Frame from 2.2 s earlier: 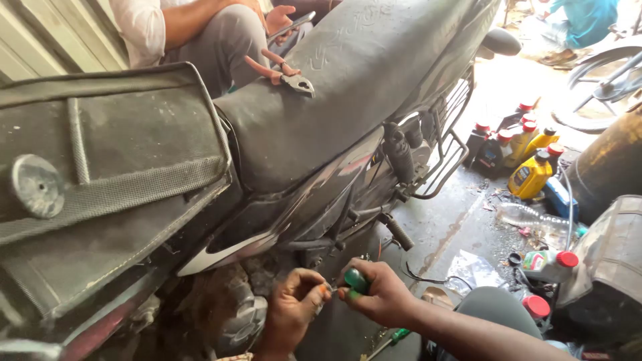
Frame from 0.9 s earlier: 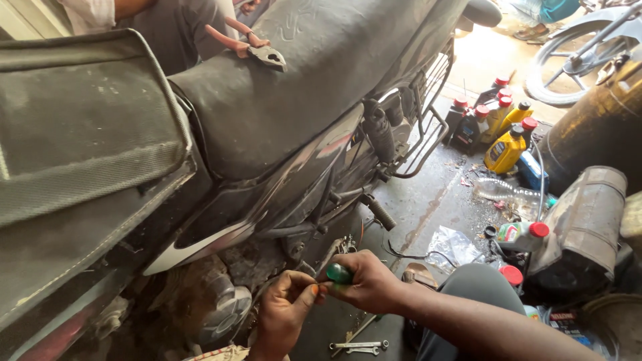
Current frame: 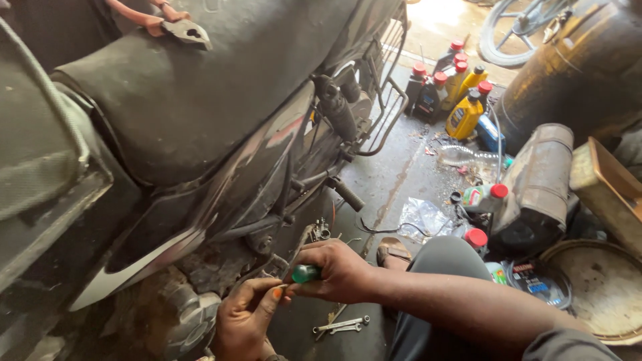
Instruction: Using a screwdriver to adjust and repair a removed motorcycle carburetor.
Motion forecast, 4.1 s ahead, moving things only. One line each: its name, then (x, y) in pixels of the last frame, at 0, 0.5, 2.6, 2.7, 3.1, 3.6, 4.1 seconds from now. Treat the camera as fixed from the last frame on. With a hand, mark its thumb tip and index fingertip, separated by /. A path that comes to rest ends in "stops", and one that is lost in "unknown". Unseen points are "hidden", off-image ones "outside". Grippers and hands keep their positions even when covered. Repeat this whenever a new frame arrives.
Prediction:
green-handled screwdriver with yellow shaft: (305, 274) (314, 265) hidden (321, 230) (311, 254) (318, 187) (319, 221)
brass-coloured carburetor: hidden hidden outside outside outside (291, 224) (292, 236)
small metal screw: (285, 287) (289, 276) hidden (299, 236) (285, 271) hidden hidden
left hand: (278, 293)/(279, 283) (284, 285)/(279, 276) outside outside outside (318, 233)/(250, 209) (278, 249)/(275, 222)
right hand: (290, 293)/(292, 280) (297, 281)/(296, 267) unknown

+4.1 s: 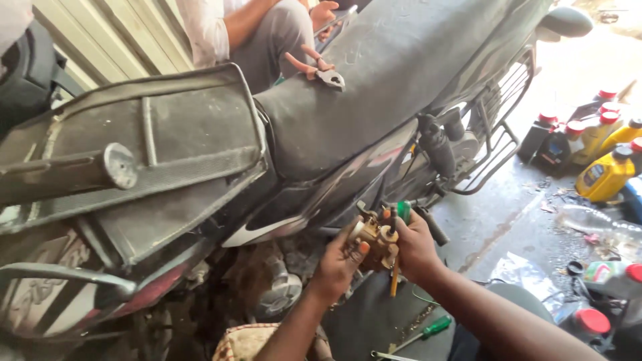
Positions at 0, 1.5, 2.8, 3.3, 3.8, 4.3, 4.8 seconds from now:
green-handled screwdriver with yellow shaft: (400, 236) (381, 252) (407, 225) (420, 198) (399, 202) (392, 197) (391, 202)
brass-coloured carburetor: (374, 241) (330, 240) (319, 236) (307, 237) (310, 239) (306, 238) (302, 242)
left hand: (362, 246)/(362, 225) (344, 251)/(327, 236) (330, 247)/(324, 231) (318, 249)/(314, 235) (324, 252)/(314, 239) (321, 250)/(313, 238) (318, 251)/(308, 238)
right hand: (390, 214)/(384, 214) (362, 262)/(351, 246) (411, 218)/(404, 213) (490, 170)/(437, 180) (459, 191)/(407, 192) (456, 188)/(406, 182) (450, 196)/(410, 185)

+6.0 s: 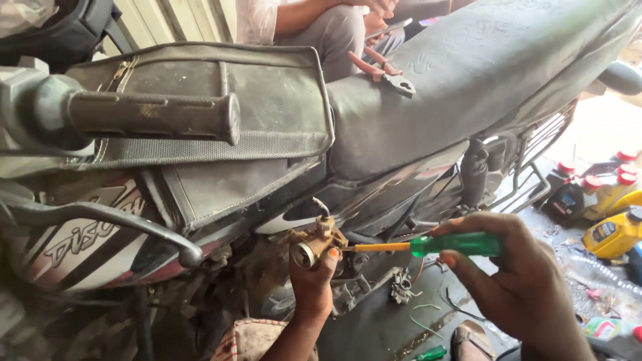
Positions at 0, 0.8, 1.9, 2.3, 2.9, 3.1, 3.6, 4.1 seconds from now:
green-handled screwdriver with yellow shaft: (421, 246) (432, 248) (437, 266) (431, 274) (427, 266) (428, 266) (424, 265) (422, 267)
left hand: (334, 252)/(321, 235) (337, 254)/(328, 239) (333, 252)/(308, 232) (328, 251)/(301, 230) stops
right hand: (446, 257)/(464, 224) (469, 269)/(481, 236) (472, 286)/(475, 258) (464, 291)/(462, 267) (457, 284)/(454, 257) (460, 284)/(454, 259) (448, 282)/(448, 258) (444, 288)/(440, 260)

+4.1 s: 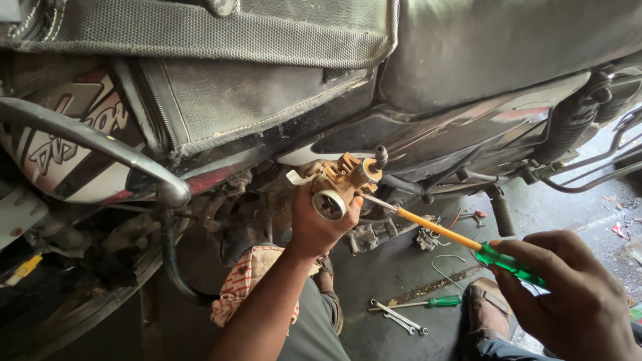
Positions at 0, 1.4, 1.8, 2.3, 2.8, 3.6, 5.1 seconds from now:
green-handled screwdriver with yellow shaft: (471, 245) (465, 249) (464, 252) (463, 253) (461, 252) (442, 253) (433, 250)
brass-coloured carburetor: (341, 183) (340, 188) (342, 190) (343, 191) (325, 189) (315, 194) (329, 190)
left hand: (360, 204)/(335, 169) (359, 205)/(336, 173) (360, 208)/(338, 174) (360, 208)/(340, 178) (340, 221)/(321, 196) (338, 210)/(311, 173) (384, 320)/(370, 281)
right hand: (493, 274)/(499, 243) (488, 278)/(504, 247) (491, 281)/(497, 249) (482, 286)/(502, 257) (478, 277)/(496, 257) (460, 279)/(469, 261) (457, 280)/(463, 263)

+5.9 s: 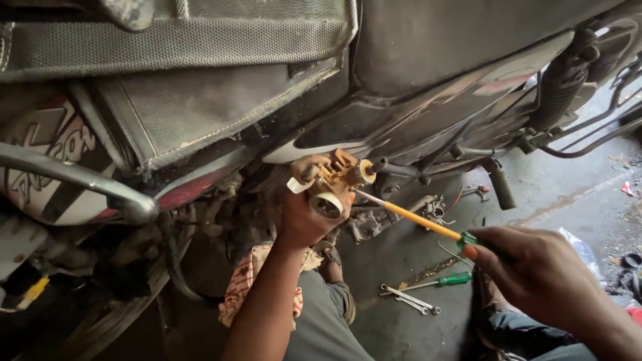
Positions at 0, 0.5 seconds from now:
green-handled screwdriver with yellow shaft: (446, 233) (430, 236)
brass-coloured carburetor: (333, 182) (319, 182)
left hand: (352, 199)/(325, 163) (339, 200)/(315, 165)
right hand: (472, 254)/(476, 235) (449, 253)/(456, 248)

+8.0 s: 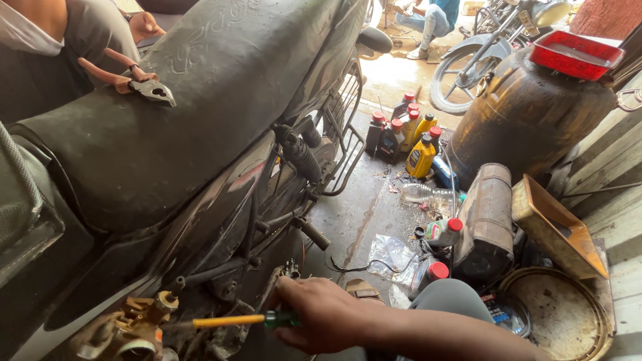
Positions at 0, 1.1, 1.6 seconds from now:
right hand: (279, 333)/(278, 315) (279, 327)/(270, 304) (277, 324)/(268, 302)

